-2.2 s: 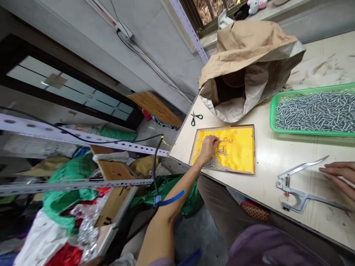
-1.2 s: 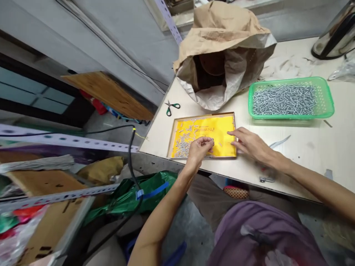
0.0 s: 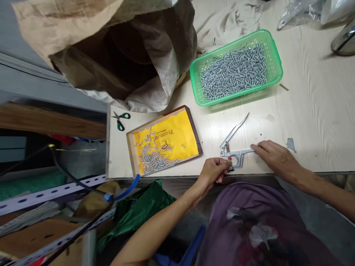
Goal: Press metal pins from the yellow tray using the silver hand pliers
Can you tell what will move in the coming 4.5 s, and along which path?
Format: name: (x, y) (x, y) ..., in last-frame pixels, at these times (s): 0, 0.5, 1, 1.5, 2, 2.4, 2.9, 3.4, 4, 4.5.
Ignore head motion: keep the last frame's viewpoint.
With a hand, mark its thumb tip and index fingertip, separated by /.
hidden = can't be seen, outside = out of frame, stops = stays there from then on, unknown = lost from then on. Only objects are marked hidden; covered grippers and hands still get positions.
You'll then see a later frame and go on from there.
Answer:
silver hand pliers: (236, 150) (236, 151) (236, 152) (243, 150) (243, 150) (240, 146) (234, 149) (228, 149) (230, 148) (231, 149)
left hand: (233, 162)/(229, 167) (234, 162)/(229, 168) (234, 161)/(229, 168) (253, 153)/(251, 137) (254, 152)/(251, 149) (254, 154)/(256, 143) (259, 168)/(269, 159) (180, 149)/(187, 145) (215, 176)/(219, 176) (223, 182)/(228, 178)
right hand: (264, 149)/(252, 151) (251, 154)/(242, 128) (248, 152)/(243, 131) (252, 152)/(247, 135) (258, 146)/(256, 149) (256, 149)/(252, 134) (233, 146)/(235, 149) (222, 163)/(227, 165) stops

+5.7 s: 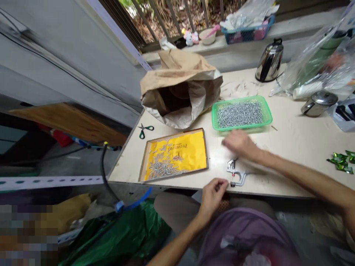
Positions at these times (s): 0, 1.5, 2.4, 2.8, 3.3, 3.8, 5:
silver hand pliers: (239, 171) (242, 169) (246, 167) (246, 168) (242, 167) (238, 165) (239, 169)
left hand: (229, 180)/(228, 184) (231, 177)/(231, 182) (253, 172)/(252, 156) (253, 168)/(251, 166) (263, 189)/(263, 174) (230, 192)/(233, 190) (234, 172)/(229, 177)
right hand: (226, 139)/(225, 142) (252, 173)/(245, 145) (256, 171)/(253, 158) (256, 164)/(257, 169) (255, 149)/(256, 151) (228, 172)/(231, 179) (257, 174)/(251, 173)

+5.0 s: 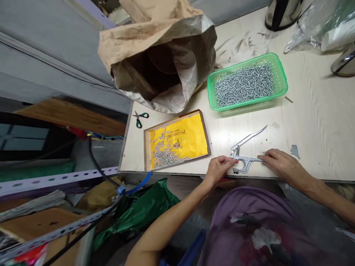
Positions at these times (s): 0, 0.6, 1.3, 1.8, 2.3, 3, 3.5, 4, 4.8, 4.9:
silver hand pliers: (245, 155) (246, 156) (246, 156) (247, 156) (253, 152) (247, 148) (246, 145) (241, 153) stops
left hand: (239, 160)/(233, 164) (240, 164)/(236, 169) (240, 165)/(235, 170) (236, 163)/(235, 167) (259, 157)/(260, 143) (268, 163)/(267, 149) (282, 172)/(277, 156) (242, 160)/(245, 158) (177, 144)/(178, 145) (177, 146)/(178, 146)
right hand: (265, 160)/(258, 159) (265, 161)/(259, 160) (260, 164)/(253, 135) (261, 157)/(259, 147) (264, 155)/(260, 144) (264, 135)/(261, 131) (239, 161)/(239, 163) (219, 133)/(211, 133) unknown

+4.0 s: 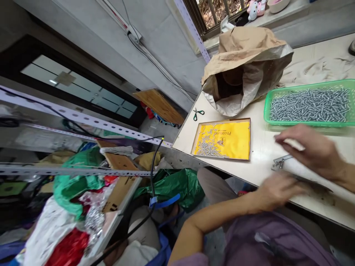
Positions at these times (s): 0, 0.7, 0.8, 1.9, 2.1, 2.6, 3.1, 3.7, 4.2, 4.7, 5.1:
silver hand pliers: (290, 168) (290, 168) (290, 168) (290, 168) (290, 168) (290, 168) (291, 172) (292, 173) (290, 171) (293, 175) (299, 172)
small metal pin: hidden hidden hidden (264, 148) (251, 143) (264, 169) (276, 178) (277, 178) (277, 178) (280, 181) hidden
left hand: (284, 179)/(288, 179) (219, 143)/(220, 144) (219, 144)/(219, 145) (269, 149)/(261, 149) (254, 144)/(250, 144) (267, 165)/(262, 168) (281, 179)/(275, 182) (277, 180)/(274, 183) (277, 181)/(274, 183) (282, 177)/(279, 175) (304, 181)/(308, 169)

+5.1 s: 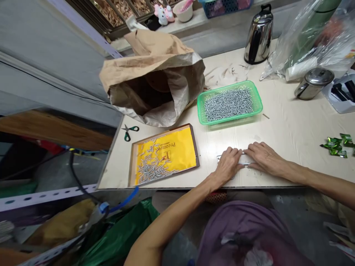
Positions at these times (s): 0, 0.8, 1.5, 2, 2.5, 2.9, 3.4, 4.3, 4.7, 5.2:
silver hand pliers: (236, 159) (231, 162) (227, 167) (227, 167) (232, 163) (232, 163) (232, 164) (232, 164) (232, 165) (235, 163)
small metal pin: hidden hidden hidden hidden (206, 170) (225, 174) (225, 175) (225, 176) (225, 178) hidden
left hand: (243, 164)/(243, 153) (257, 181)/(254, 165) (164, 161)/(168, 160) (163, 162)/(169, 162) (203, 170)/(203, 169) (228, 174)/(224, 176) (227, 174)/(223, 177) (227, 177)/(225, 180) (228, 176)/(224, 180) (241, 168)/(240, 151)
right hand: (248, 160)/(245, 155) (238, 139)/(240, 141) (210, 159)/(211, 163) (170, 145)/(146, 146) (246, 163)/(245, 164) (255, 167)/(244, 166) (257, 169)/(247, 170) (244, 169)/(233, 144) (243, 166)/(239, 152) (247, 165)/(240, 153)

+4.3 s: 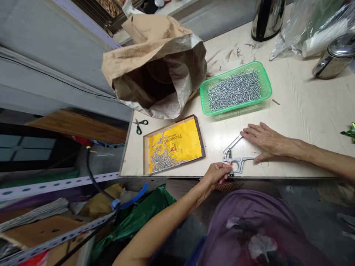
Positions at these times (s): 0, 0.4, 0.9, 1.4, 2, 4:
left hand: (233, 167)/(231, 170) (234, 167)/(230, 171) (247, 159)/(246, 141) (249, 158)/(247, 156) (257, 169)/(258, 155) (206, 157)/(208, 157)
right hand: (250, 160)/(238, 135) (249, 157)/(245, 143) (253, 156)/(247, 144) (253, 154)/(255, 156) (256, 138)/(254, 138) (245, 156)/(242, 151)

